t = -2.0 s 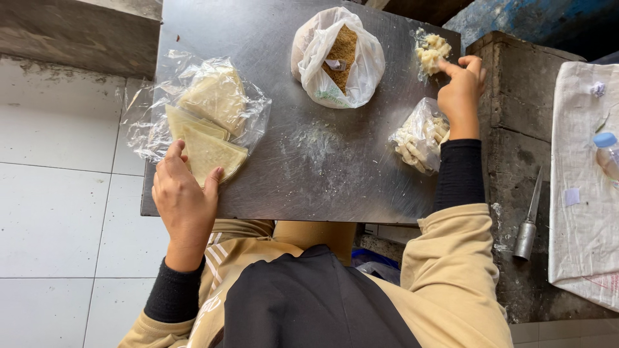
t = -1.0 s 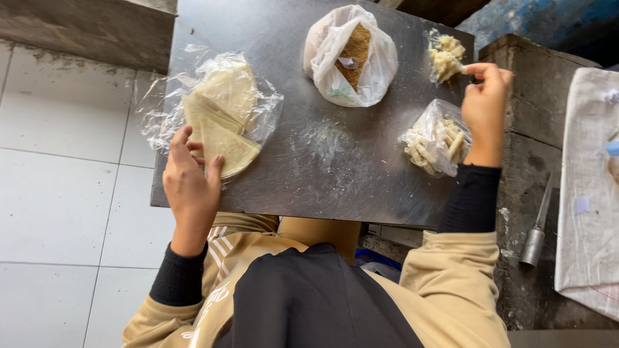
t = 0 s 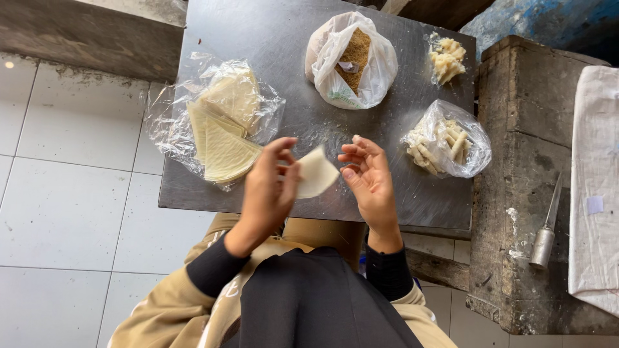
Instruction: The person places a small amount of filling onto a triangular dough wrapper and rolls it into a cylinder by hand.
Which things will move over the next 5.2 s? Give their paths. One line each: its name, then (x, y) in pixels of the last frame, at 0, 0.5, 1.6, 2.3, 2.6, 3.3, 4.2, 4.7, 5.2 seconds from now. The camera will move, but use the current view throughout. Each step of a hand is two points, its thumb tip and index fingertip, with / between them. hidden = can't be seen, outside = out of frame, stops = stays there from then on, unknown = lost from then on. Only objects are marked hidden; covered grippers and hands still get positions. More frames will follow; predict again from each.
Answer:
triangular dough wrapper: (315, 174) (327, 173) (322, 170) (322, 170) (322, 170) (322, 170) (324, 171) (329, 169) (329, 169)
small white plastic scoop: (347, 67) (347, 67) (347, 67) (352, 63) (354, 67) (326, 162) (364, 116) (356, 78) (356, 78)
left hand: (297, 167)/(290, 143) (314, 167)/(306, 135) (308, 170)/(302, 142) (305, 169)/(300, 140) (305, 171)/(298, 142) (302, 179)/(294, 148) (315, 173)/(311, 145) (320, 173)/(318, 144) (319, 172)/(322, 144)
right hand: (347, 170)/(358, 140) (352, 159)/(335, 147) (375, 81)/(369, 70) (365, 53)/(357, 34) (361, 60)/(360, 36) (338, 157)/(340, 134) (380, 118)/(390, 106) (366, 119)/(371, 97) (343, 185)/(348, 167)

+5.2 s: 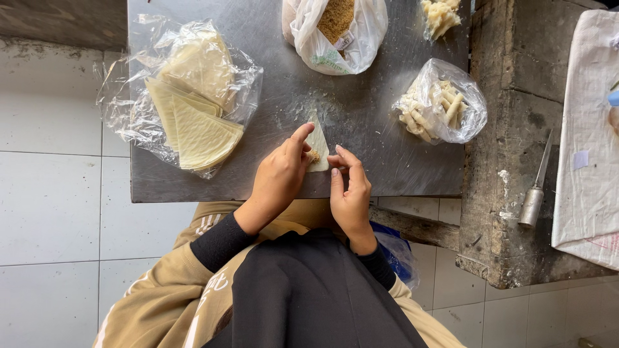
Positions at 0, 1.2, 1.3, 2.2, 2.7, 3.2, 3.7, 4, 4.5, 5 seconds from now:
triangular dough wrapper: (317, 150) (314, 137) (315, 136) (314, 134) (313, 131) (313, 131) (313, 129) (314, 147) (313, 133) (322, 116)
left hand: (307, 155)/(308, 124) (308, 154)/(315, 129) (309, 149)/(312, 119) (306, 146)/(304, 114) (307, 140)/(297, 113) (306, 136)/(308, 114) (306, 132)/(307, 112) (310, 153)/(304, 131) (313, 115)/(294, 77) (228, 146)/(205, 112)
right hand: (334, 168)/(338, 148) (317, 156)/(328, 124) (315, 151)/(326, 117) (315, 147)/(322, 114) (315, 140)/(338, 110) (315, 140)/(324, 118) (316, 136)/(322, 114) (315, 153)/(326, 128) (314, 112)/(333, 86) (325, 122)/(328, 107)

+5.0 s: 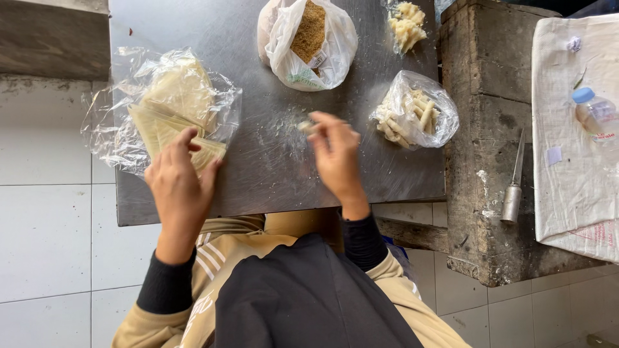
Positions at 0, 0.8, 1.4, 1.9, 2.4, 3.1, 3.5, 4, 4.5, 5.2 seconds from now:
triangular dough wrapper: (204, 155) (203, 153) (291, 160) stops
small white plastic scoop: (316, 61) (316, 61) (316, 61) (316, 61) (316, 61) (316, 60) (306, 44) (328, 77) (290, 162) (311, 54)
left hand: (216, 160)/(192, 129) (204, 162)/(196, 144) (296, 182)/(294, 159) (276, 172)/(267, 149) (275, 172)/(267, 149) (275, 173)/(269, 150) (275, 173)/(267, 147) (274, 174)/(261, 144) (275, 173)/(262, 144) (288, 170)/(283, 142)
right hand: (308, 131)/(310, 117) (429, 130)/(449, 121) (334, 154)/(324, 137) (307, 140)/(292, 127) (308, 131)/(293, 118) (323, 57)/(317, 50) (313, 36)/(310, 38) (335, 69)/(331, 70) (296, 168)/(291, 160) (328, 64)/(319, 47)

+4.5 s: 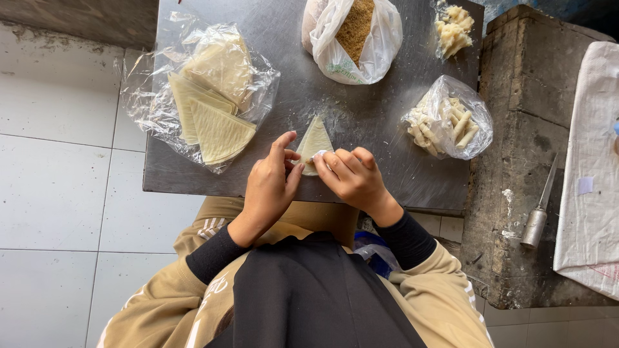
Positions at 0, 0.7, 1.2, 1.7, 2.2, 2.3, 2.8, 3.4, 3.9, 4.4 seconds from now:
small white plastic scoop: (318, 157) (353, 50) (355, 45) stops
left hand: (300, 165)/(291, 134) (312, 164)/(313, 135) (315, 161)/(316, 136) (314, 162)/(315, 137) (310, 161)/(313, 137) (310, 162)/(313, 137) (310, 163)/(317, 138) (310, 162)/(317, 137) (311, 149)/(308, 120) (314, 154)/(319, 133)
right hand: (322, 163)/(318, 155) (368, 62)/(362, 44) (345, 166)/(347, 153) (344, 167)/(343, 153) (338, 162)/(331, 148) (333, 162)/(326, 149) (319, 163)/(320, 145) (318, 174)/(331, 134) (317, 152)/(322, 117) (320, 152)/(328, 128)

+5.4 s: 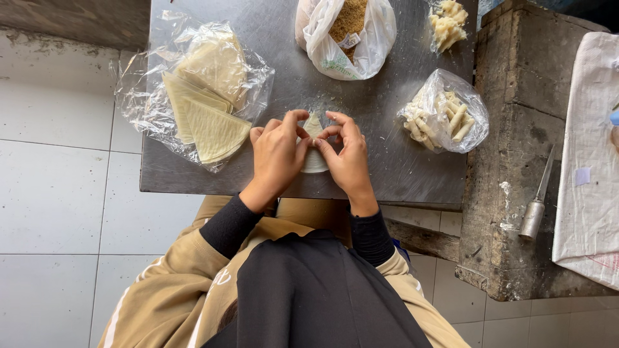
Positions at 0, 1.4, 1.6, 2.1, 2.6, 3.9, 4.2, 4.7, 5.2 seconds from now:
left hand: (308, 138)/(307, 117) (310, 148)/(299, 117) (307, 127)/(298, 94) (297, 140)/(293, 102) (311, 138)/(310, 108) (299, 182)/(305, 154) (299, 183)/(306, 157) (299, 182)/(306, 159) (298, 176)/(283, 145)
right hand: (315, 140)/(328, 113) (315, 146)/(330, 121) (313, 125)/(331, 104) (341, 144)/(331, 116) (323, 139)/(331, 116) (449, 72)/(441, 55) (343, 137)/(312, 120) (327, 138)/(316, 123) (361, 37)/(355, 24)

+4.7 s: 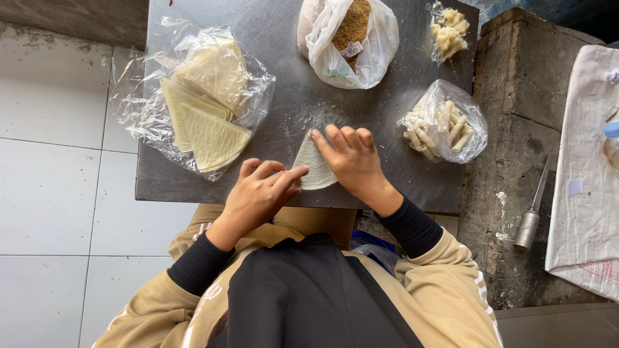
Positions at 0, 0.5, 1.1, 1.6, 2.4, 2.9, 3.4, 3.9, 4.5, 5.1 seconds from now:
small white plastic scoop: (351, 49) (351, 49) (357, 42) (346, 35) (345, 52) (367, 74) (304, 173) (337, 150) (351, 46) (351, 46)
left hand: (299, 191)/(306, 168) (297, 185)/(283, 153) (294, 182)/(293, 158) (293, 184)/(292, 158) (294, 183)/(293, 157) (293, 183)/(286, 151) (294, 183)/(285, 151) (294, 180)/(292, 152) (306, 177)/(304, 148) (311, 179)/(315, 151)
right hand: (326, 147)/(316, 131) (361, 47)/(356, 35) (362, 46)/(360, 32) (351, 28)/(349, 17) (350, 38)/(356, 20) (380, 74)/(395, 58) (313, 175)/(304, 165) (348, 149)/(352, 144) (359, 107)/(361, 95) (323, 178)/(329, 163)

